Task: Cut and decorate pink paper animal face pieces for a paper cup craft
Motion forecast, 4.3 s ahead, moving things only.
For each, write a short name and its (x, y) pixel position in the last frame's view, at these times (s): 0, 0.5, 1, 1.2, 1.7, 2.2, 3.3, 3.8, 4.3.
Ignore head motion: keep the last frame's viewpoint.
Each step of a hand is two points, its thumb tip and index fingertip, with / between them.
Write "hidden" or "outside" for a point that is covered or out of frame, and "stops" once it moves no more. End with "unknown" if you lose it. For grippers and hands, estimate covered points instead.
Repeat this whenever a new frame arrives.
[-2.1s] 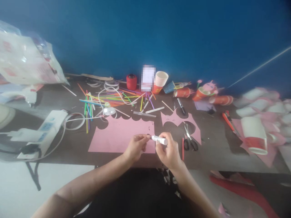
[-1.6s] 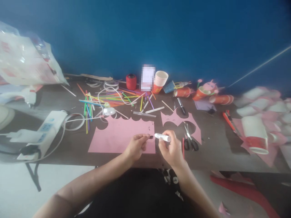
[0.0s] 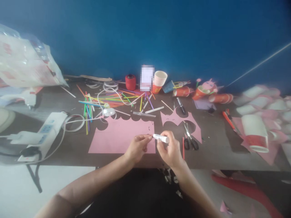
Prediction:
white glue stick: (161, 138) (163, 138) (167, 133) (170, 133) (153, 147) (149, 151) (169, 99) stops
small dark paper oval: (151, 137) (152, 137) (151, 138) (146, 129) (141, 124) (145, 125) (148, 128) (153, 138) (156, 137)
left hand: (152, 136)/(153, 138) (151, 136)/(152, 139) (150, 137)/(151, 139) (145, 131)/(145, 131) (142, 124)/(143, 124) (145, 126)/(143, 131) (147, 128)/(148, 128) (151, 139)/(152, 140) (154, 154)/(157, 151)
right hand: (160, 141)/(161, 138) (162, 140)/(164, 138) (166, 136)/(167, 133) (169, 134)/(169, 131) (152, 151)/(153, 147) (148, 155)/(148, 149) (157, 125)/(155, 124) (154, 137)/(154, 139) (158, 135)/(157, 137)

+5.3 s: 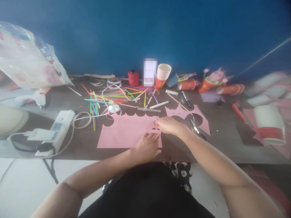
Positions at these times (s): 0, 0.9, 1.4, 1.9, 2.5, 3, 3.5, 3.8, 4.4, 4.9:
short red strip: (193, 139) (193, 139) (193, 139) (193, 139) (193, 139) (193, 139) (193, 139) (193, 137) (179, 130) (181, 118)
left hand: (161, 151)/(163, 140) (163, 151)/(161, 135) (164, 150)/(161, 135) (164, 149)/(161, 135) (161, 148)/(161, 136) (160, 150)/(160, 139) (160, 146)/(163, 135) (157, 144)/(160, 138) (151, 146)/(156, 139) (149, 144)/(153, 143)
right hand: (158, 126)/(159, 128) (159, 126)/(159, 127) (162, 125)/(161, 124) (164, 132)/(159, 130) (166, 131)/(158, 126) (163, 133)/(155, 127) (171, 131)/(166, 125) (189, 139)/(186, 135) (184, 136)/(180, 133) (182, 99)/(183, 100)

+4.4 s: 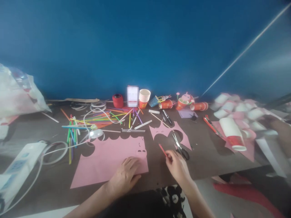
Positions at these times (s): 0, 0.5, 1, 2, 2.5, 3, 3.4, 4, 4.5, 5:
short red strip: (164, 151) (165, 138) stops
slim pen with black grip: (165, 116) (165, 115) (174, 139) (171, 181) (203, 212) (169, 147) (151, 145) stops
left hand: (137, 174)/(143, 164) (135, 172)/(140, 170) (130, 173)/(134, 160) (153, 198)/(160, 191) outside (154, 194)/(149, 190) (150, 177)/(148, 171) (148, 174)/(148, 168) stops
right hand: (170, 156)/(166, 154) (164, 119)/(165, 119) (165, 146)/(166, 150) (159, 184)/(151, 186) unknown

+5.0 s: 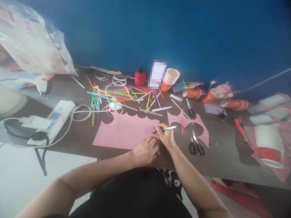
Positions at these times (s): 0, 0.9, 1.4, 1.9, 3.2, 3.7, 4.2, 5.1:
slim pen with black grip: (166, 129) (166, 129) (167, 129) (169, 129) (169, 129) (170, 129) (170, 129) (175, 129)
right hand: (156, 126)/(157, 130) (157, 126)/(157, 130) (158, 126)/(158, 130) (160, 125)/(159, 130) (160, 126)/(161, 131) (161, 126)/(162, 132) (162, 126)/(163, 133) (167, 123)/(165, 128)

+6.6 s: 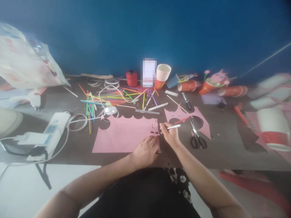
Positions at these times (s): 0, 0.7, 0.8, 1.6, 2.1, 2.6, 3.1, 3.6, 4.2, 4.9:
right hand: (161, 125)/(161, 131) (161, 125)/(162, 130) (162, 125)/(162, 130) (163, 124)/(163, 130) (164, 124)/(164, 131) (164, 124)/(165, 131) (165, 124)/(166, 132) (165, 124)/(165, 132) (164, 124)/(164, 133) (167, 122)/(166, 130)

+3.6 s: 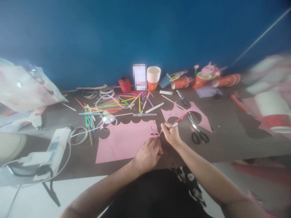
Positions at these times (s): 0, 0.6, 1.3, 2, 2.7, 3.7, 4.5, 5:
slim pen with black grip: (170, 127) (170, 127) (172, 126) (173, 140) (166, 159) (162, 163) (189, 142) hidden
left hand: (161, 152)/(160, 152) (161, 152)/(160, 151) (160, 152)/(160, 153) (160, 147)/(160, 145) (156, 148)/(159, 149) (156, 145)/(155, 136) (140, 144)/(139, 139) (136, 147)/(139, 145)
right hand: (162, 124)/(164, 132) (162, 125)/(164, 133) (164, 122)/(165, 131) (171, 135)/(167, 145) (159, 158)/(157, 159) (152, 159)/(152, 160) (185, 145)/(188, 133) (167, 128)/(163, 120)

